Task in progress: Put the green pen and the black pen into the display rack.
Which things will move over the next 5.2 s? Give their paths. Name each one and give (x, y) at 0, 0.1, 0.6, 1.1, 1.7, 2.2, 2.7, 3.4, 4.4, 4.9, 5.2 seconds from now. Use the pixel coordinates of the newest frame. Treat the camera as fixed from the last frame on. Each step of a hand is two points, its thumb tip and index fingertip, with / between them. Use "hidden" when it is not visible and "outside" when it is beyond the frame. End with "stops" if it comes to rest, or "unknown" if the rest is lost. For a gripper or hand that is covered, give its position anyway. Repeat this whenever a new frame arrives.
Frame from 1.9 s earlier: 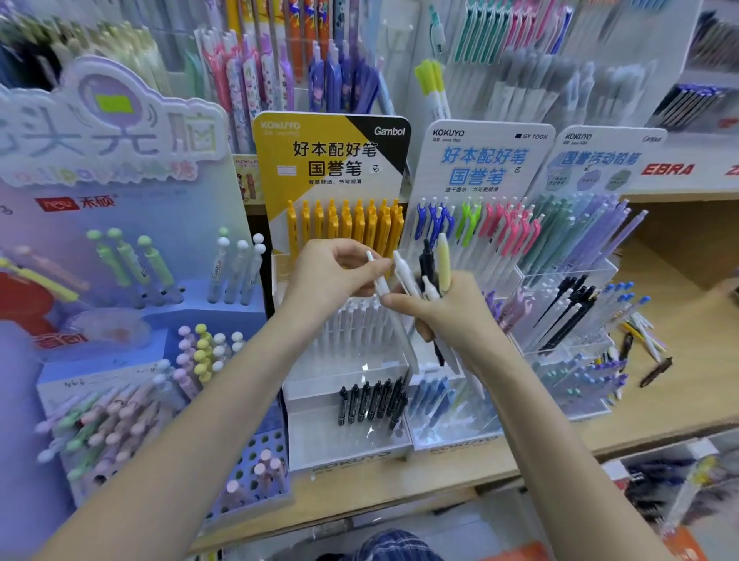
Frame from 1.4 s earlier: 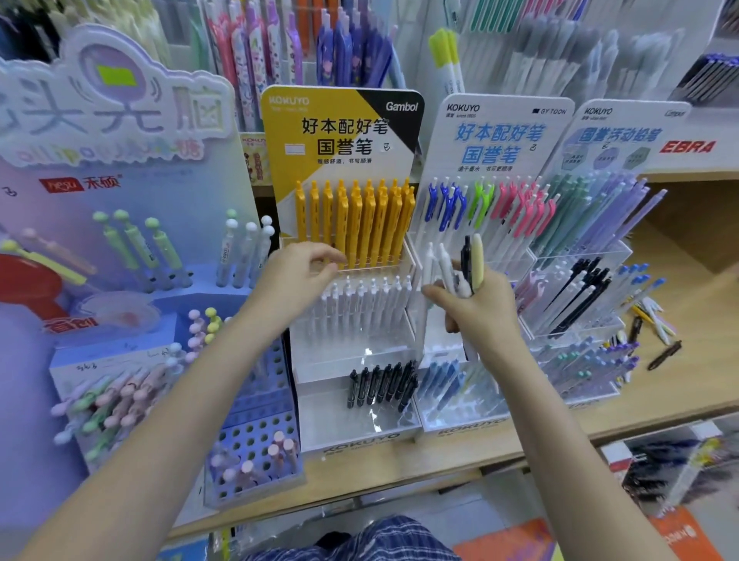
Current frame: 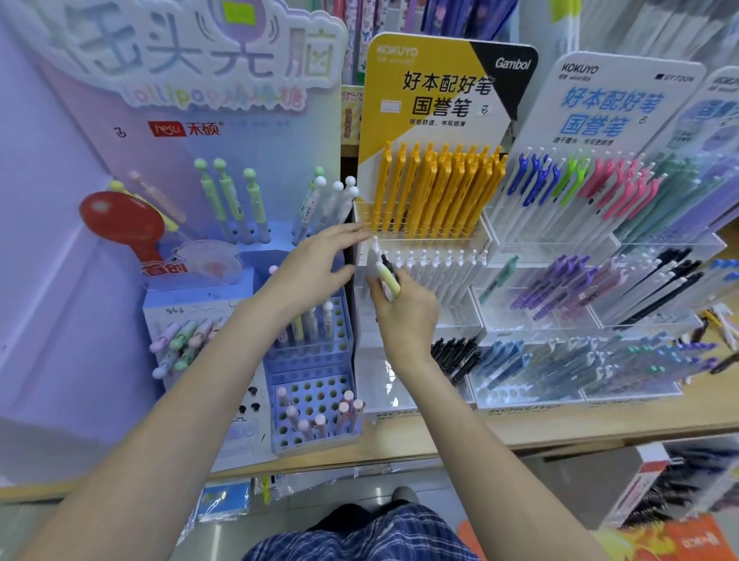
pale yellow-green pen: (390, 281) (411, 280) (468, 275) (486, 270) (484, 268) (482, 264) (488, 250) (503, 264) (489, 280) (580, 253) (621, 256)
black pen: (388, 265) (408, 260) (461, 263) (481, 258) (474, 256) (473, 253) (477, 243) (485, 257) (489, 271) (578, 244) (558, 271)
white pen: (376, 252) (375, 251) (385, 271) (378, 267) (372, 246) (373, 262) (370, 275) hidden hidden hidden hidden
white pen: (404, 268) (396, 269) (450, 260) (467, 260) (460, 258) (461, 253) (460, 271) (451, 264) hidden hidden hidden
white pen: (412, 289) (403, 291) (454, 284) (472, 281) (470, 278) (469, 275) (476, 288) (493, 280) (488, 295) (507, 281) (479, 259)
left hand: (353, 259)/(372, 223) (360, 252)/(375, 231) (389, 271)/(381, 261) (383, 254)/(373, 249) (376, 218)/(367, 225) (374, 245)/(368, 246) (375, 257)/(365, 243) (447, 234)/(435, 241) (422, 255)/(441, 246) (494, 308)/(493, 290) (457, 276)/(465, 266)
right hand: (371, 277)/(382, 287) (380, 276)/(389, 290) (429, 264)/(435, 282) (449, 259)/(451, 276) (444, 261)/(447, 272) (444, 257)/(446, 266) (440, 254)/(443, 263) (448, 280)/(462, 274) (470, 280)/(486, 287) (563, 221)/(545, 249) (610, 224)/(589, 243)

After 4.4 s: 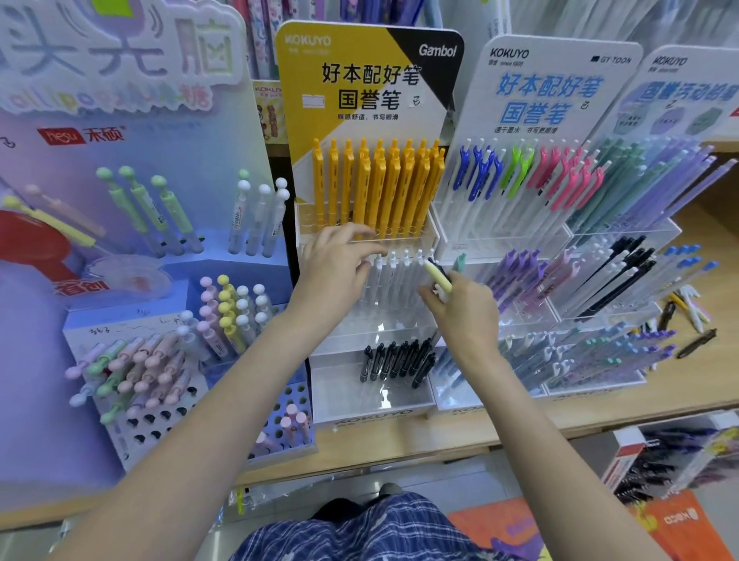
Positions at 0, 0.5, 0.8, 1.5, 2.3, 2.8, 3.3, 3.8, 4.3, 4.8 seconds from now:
pale yellow-green pen: (440, 279) (518, 250) (562, 251) (455, 267) (421, 274) (480, 263) (485, 281) (376, 355) (348, 359) (392, 323)
black pen: (440, 270) (516, 240) (502, 268) (457, 256) (427, 265) (445, 314) (425, 289) (398, 318) (374, 345) (352, 368)
white pen: (440, 294) (448, 282) (419, 260) hidden hidden hidden hidden hidden hidden hidden
pink pen: hidden hidden hidden hidden (443, 218) (443, 218) (390, 250) hidden hidden hidden
left hand: (366, 257)/(386, 246) (437, 310)/(438, 291) (397, 279)/(407, 267) (361, 270)/(378, 248) (360, 268)/(381, 248) (369, 255)/(379, 232) (392, 312)/(392, 300) (330, 338)/(349, 318) (328, 337)/(350, 314) (362, 301)/(370, 299)
right hand: (421, 280)/(439, 286) (501, 216)/(482, 247) (551, 217)/(529, 238) (442, 268)/(453, 275) (433, 274)/(441, 284) (445, 247)/(426, 277) (448, 262)/(457, 289) (368, 360)/(379, 369) (357, 362)/(364, 365) (373, 344)/(384, 337)

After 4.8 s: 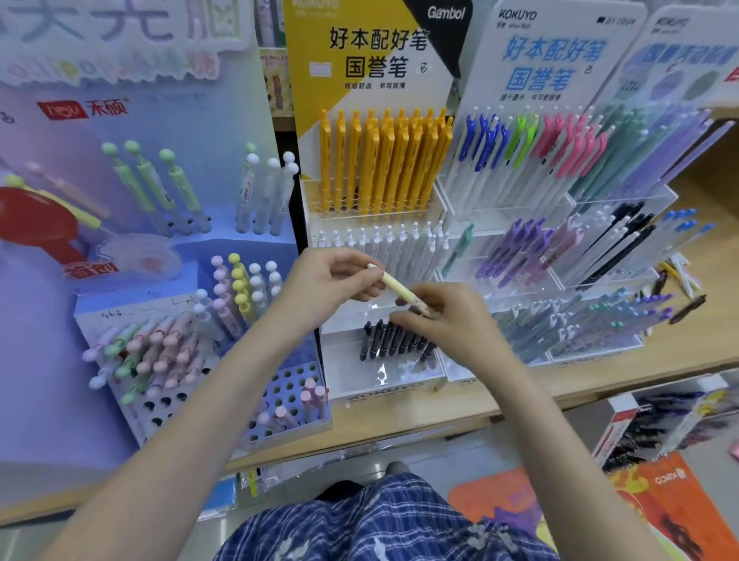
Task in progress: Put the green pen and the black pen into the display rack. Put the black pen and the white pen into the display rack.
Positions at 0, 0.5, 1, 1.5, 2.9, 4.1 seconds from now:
pale yellow-green pen: (406, 294) (478, 224) (611, 255) (534, 323) (511, 326) hidden
left hand: (377, 273)/(385, 270) (412, 240)/(422, 229) (480, 238)/(498, 204) (496, 326)/(488, 318) (479, 323)/(490, 303) (668, 309)/(643, 278)
right hand: (388, 316)/(397, 308) (497, 222)/(486, 220) (634, 256)/(613, 258) (531, 324)/(535, 331) (513, 323)/(522, 331) (661, 306)/(651, 273)

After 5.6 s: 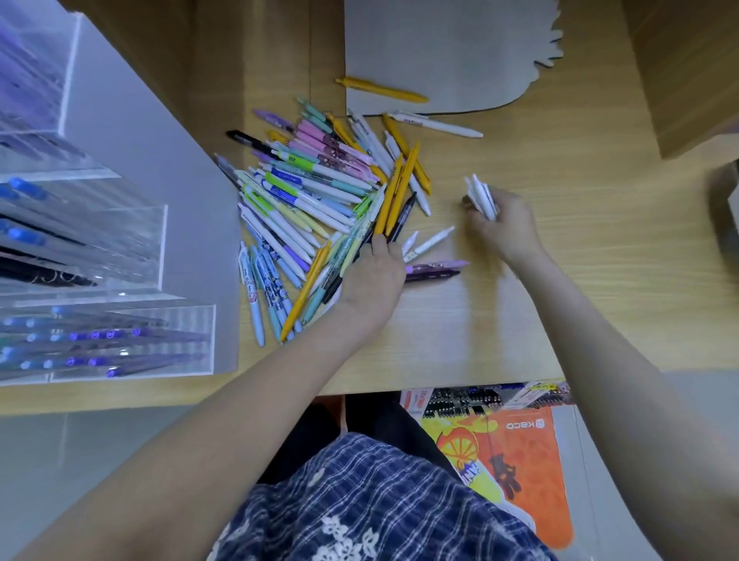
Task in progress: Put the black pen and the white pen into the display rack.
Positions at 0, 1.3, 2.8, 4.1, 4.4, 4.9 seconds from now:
black pen: (430, 275) outside outside outside outside outside
bunch of white pens: (483, 199) hidden outside hidden outside outside
left hand: (385, 270)/(388, 239) outside outside outside outside outside
right hand: (473, 213)/(468, 203) outside outside outside outside outside

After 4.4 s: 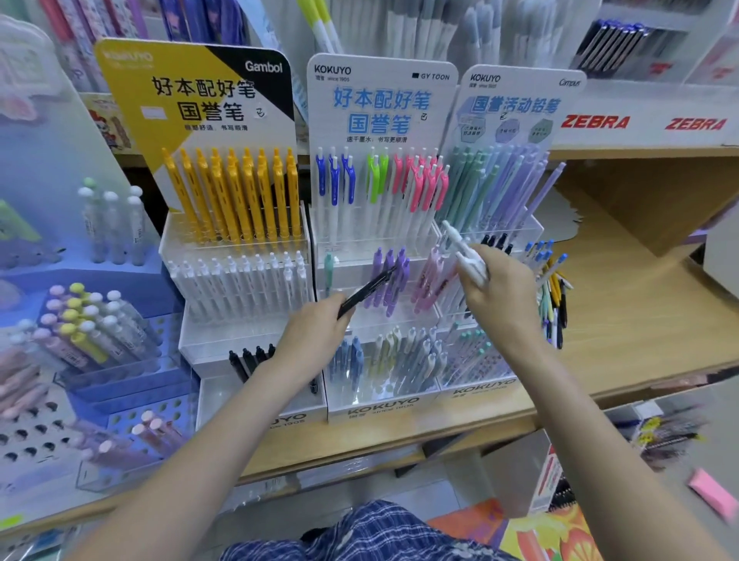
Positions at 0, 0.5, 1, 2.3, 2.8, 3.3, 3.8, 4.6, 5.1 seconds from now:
black pen: (365, 291) (360, 301) (344, 284) (222, 316) (230, 317) (228, 318) (273, 328) (233, 361) (211, 380)
bunch of white pens: (466, 254) (448, 265) (460, 269) (294, 263) (289, 269) (270, 253) (347, 283) (216, 348) (242, 333)
left hand: (354, 302)/(351, 308) (349, 309)/(347, 311) (346, 294)/(354, 303) (205, 332)/(217, 330) (205, 337)/(214, 323) (203, 337)/(213, 325) (242, 353)/(258, 341) (173, 374)/(197, 350) (183, 337)/(197, 317)
right hand: (461, 261)/(470, 276) (440, 272)/(456, 290) (438, 285)/(457, 296) (277, 269)/(288, 272) (273, 274)/(284, 274) (265, 264)/(278, 261) (310, 290)/(310, 291) (215, 351)/(228, 352) (213, 345)/(224, 356)

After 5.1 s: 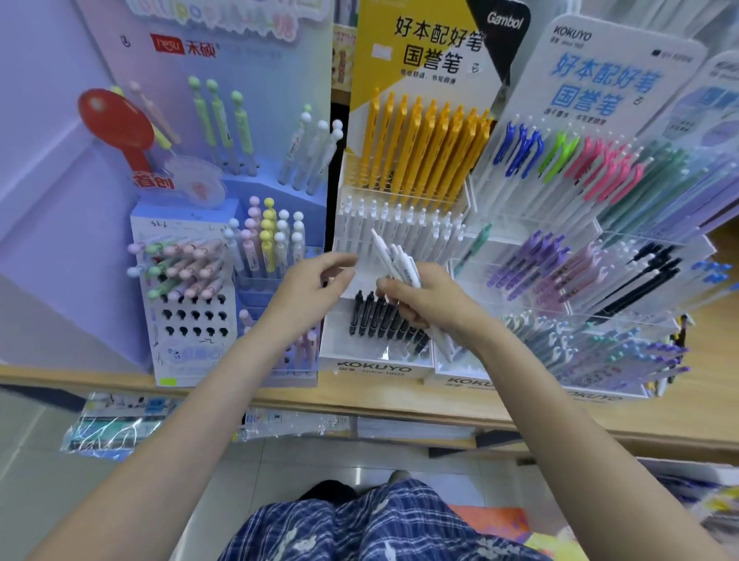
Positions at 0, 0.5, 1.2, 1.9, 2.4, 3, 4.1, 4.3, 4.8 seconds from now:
bunch of white pens: (406, 278) (494, 253) (471, 192) (445, 192) (429, 211) (466, 234) (425, 222) (421, 215) (421, 217)
white pen: (385, 257) (393, 269) hidden hidden hidden hidden hidden hidden hidden
left hand: (352, 268)/(361, 254) (402, 241)/(412, 218) (379, 284)/(377, 265) (379, 284)/(374, 265) (379, 282)/(376, 263) (433, 268)/(441, 256) (367, 278)/(370, 264) (368, 275)/(370, 261) (403, 262)/(405, 255)
right hand: (378, 281)/(386, 294) (455, 249)/(449, 262) (442, 199)/(456, 209) (421, 200)/(446, 214) (411, 219)/(427, 216) (473, 182)/(440, 201) (403, 219)/(422, 224) (399, 218)/(420, 218) (398, 185)/(401, 225)

